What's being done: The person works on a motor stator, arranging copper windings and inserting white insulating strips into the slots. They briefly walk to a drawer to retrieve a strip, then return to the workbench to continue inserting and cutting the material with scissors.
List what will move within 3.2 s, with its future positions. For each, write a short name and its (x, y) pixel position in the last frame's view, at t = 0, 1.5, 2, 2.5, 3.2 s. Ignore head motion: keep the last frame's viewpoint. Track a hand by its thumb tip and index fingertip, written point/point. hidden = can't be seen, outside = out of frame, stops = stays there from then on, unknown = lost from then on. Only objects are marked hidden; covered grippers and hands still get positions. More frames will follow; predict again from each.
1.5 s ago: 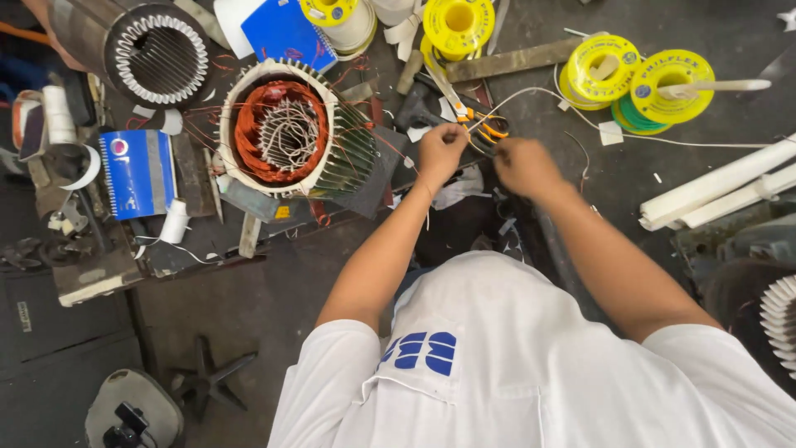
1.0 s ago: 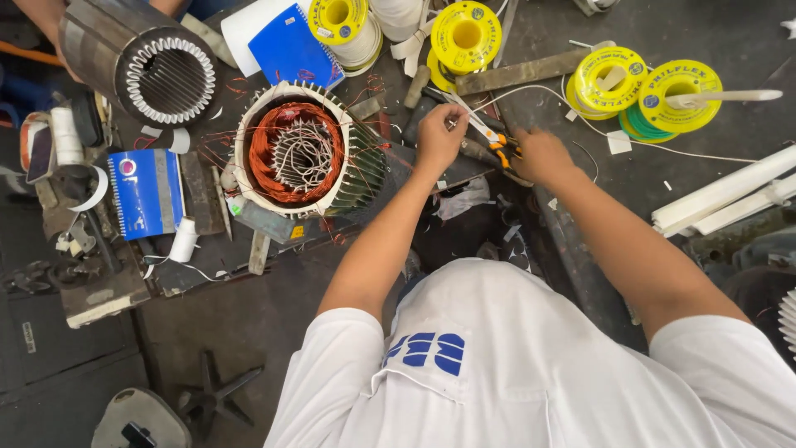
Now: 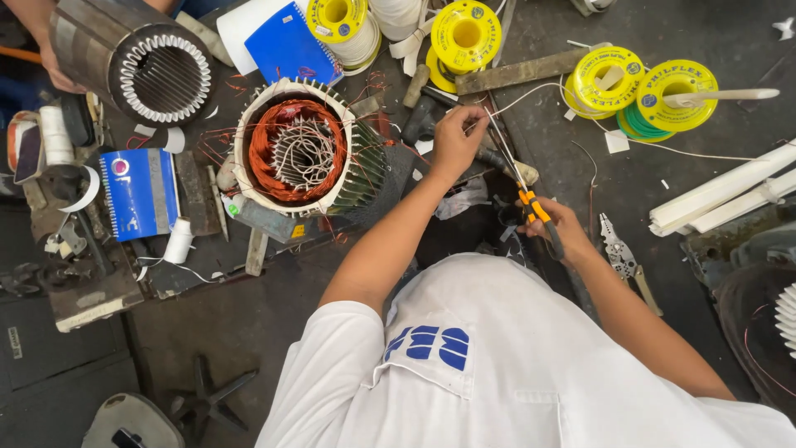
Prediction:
orange-handled scissors: (525, 195) (550, 182) (503, 240) stops
long white insulating sleeve: (595, 122) (570, 120) stops
short white sleeve piece: hidden (477, 141) (463, 253) (430, 229) (515, 173)
twisted copper lead wire: hidden hidden hidden (318, 146) (287, 88)
left hand: (484, 119)/(483, 117) (490, 138)/(490, 138) (445, 266)/(448, 257) (312, 184)/(290, 151) (258, 108)/(314, 99)
right hand: (527, 219)/(522, 202) (557, 205)/(565, 182) (466, 263)/(449, 232) (420, 264)/(412, 265) (484, 208)/(491, 180)

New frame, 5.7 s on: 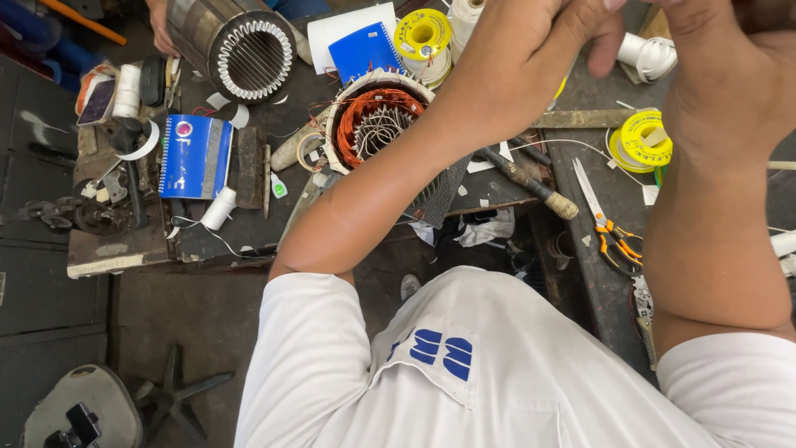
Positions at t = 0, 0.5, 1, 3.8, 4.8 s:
short white sleeve piece: hidden hidden (505, 28) (421, 84) (458, 73)
twisted copper lead wire: hidden hidden (494, 40) (419, 128) (437, 121)
left hand: outside/(594, 63) (525, 24)/(545, 18) (489, 54)/(497, 53) (419, 137)/(422, 134) (437, 131)/(431, 130)

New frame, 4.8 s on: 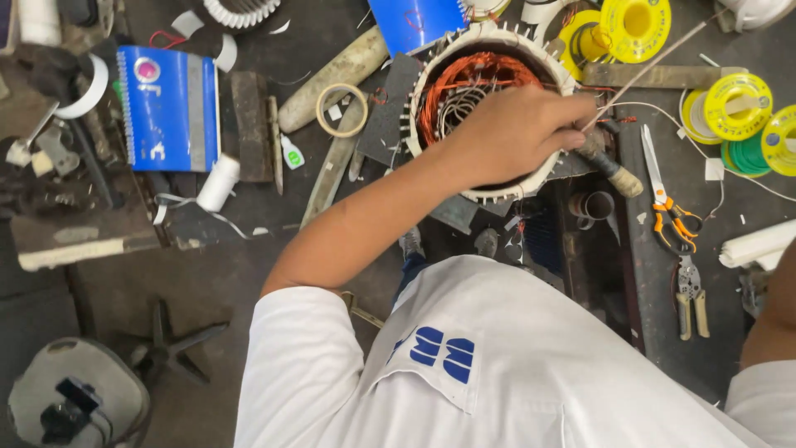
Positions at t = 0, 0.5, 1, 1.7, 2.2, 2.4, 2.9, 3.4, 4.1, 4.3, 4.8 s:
long white insulating sleeve: (678, 124) (678, 124) (678, 124) (678, 124) (678, 124) (678, 124) (658, 87) (656, 207) (568, 195) (564, 182) (522, 162)
short white sleeve piece: (647, 68) (625, 115) (607, 249) (541, 209) stops
twisted copper lead wire: (585, 127) (564, 147) (675, 261) hidden hidden hidden hidden hidden hidden hidden hidden
left hand: (582, 140)/(575, 138) (561, 153)/(562, 148) (557, 216)/(568, 194) (541, 247)/(566, 214) (564, 281)/(569, 273) (588, 278)/(595, 276) (441, 272)/(443, 258) (445, 160)/(448, 140) (472, 175)/(477, 163) (472, 168)/(477, 164) (471, 177)/(489, 166)

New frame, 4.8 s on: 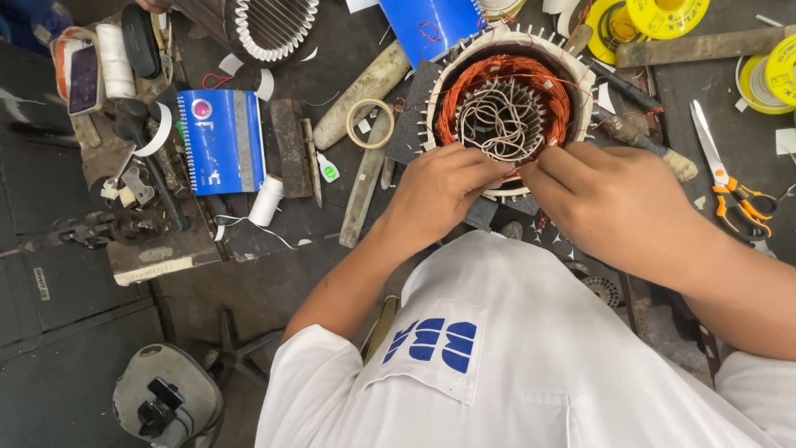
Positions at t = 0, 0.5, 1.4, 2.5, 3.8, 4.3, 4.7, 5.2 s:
orange-handled scissors: (724, 184) (724, 184) hidden hidden (783, 207) outside outside outside
long white insulating sleeve: (520, 167) (525, 157) (550, 136) (675, 157) outside (725, 1) (767, 158) (737, 167)
left hand: (496, 177)/(514, 165) (509, 175)/(531, 146) (509, 173)/(522, 164) (723, 186)/(699, 176) outside outside outside outside
right hand: (548, 169)/(549, 185) (529, 170)/(558, 179) (588, 141)/(590, 117) (699, 160)/(696, 163) (768, 238)/(772, 205) (759, 327)/(722, 293) outside/(795, 192) (795, 201)/(773, 192)

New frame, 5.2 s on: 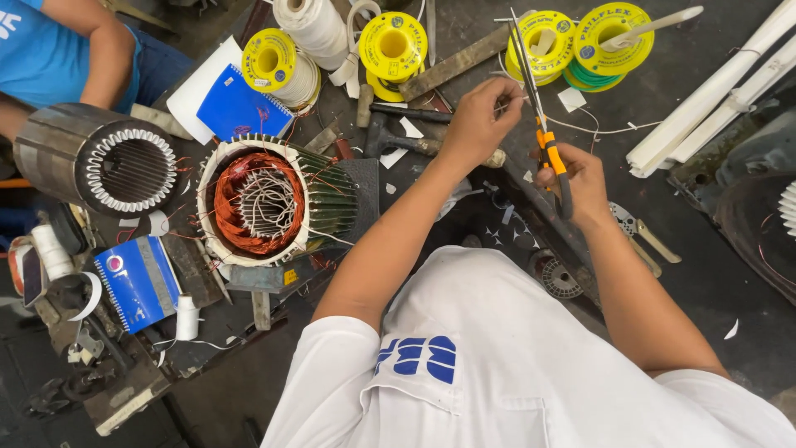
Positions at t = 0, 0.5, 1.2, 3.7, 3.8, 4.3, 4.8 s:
orange-handled scissors: (546, 137) (551, 159) (508, 180) stops
long white insulating sleeve: (578, 127) (168, 321) stops
short white sleeve piece: hidden (459, 115) (333, 244) hidden hidden (141, 171) (139, 175)
twisted copper lead wire: hidden hidden hidden hidden hidden (68, 251) (133, 241)
left hand: (519, 102)/(519, 108) (454, 116)/(463, 99) (246, 272)/(260, 255) (14, 266)/(73, 195) (24, 267)/(86, 252) (58, 273)/(107, 247) (134, 252)/(162, 255)
right hand: (537, 163)/(533, 159) (566, 191)/(573, 161) (390, 252)/(389, 265) (313, 17)/(348, 46) (237, 46)/(285, 75) (102, 154)/(161, 149) (144, 213)/(148, 199)

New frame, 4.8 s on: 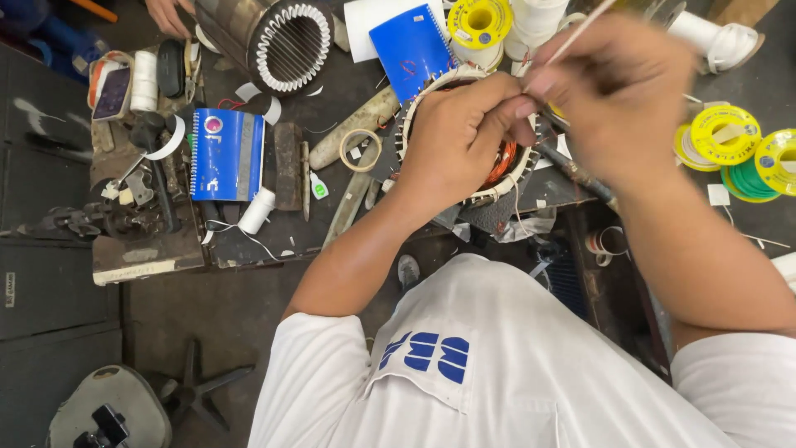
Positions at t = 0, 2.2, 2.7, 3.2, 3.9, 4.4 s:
short white sleeve piece: (578, 34) hidden hidden (456, 279) (501, 220) (501, 220)
twisted copper lead wire: (525, 91) (487, 129) (486, 124) (603, 308) hidden hidden
left hand: (524, 101)/(529, 119) (458, 171)/(466, 166) (460, 178)/(463, 174) (452, 238)/(456, 232) (460, 231)/(465, 222) (467, 232)/(474, 221)

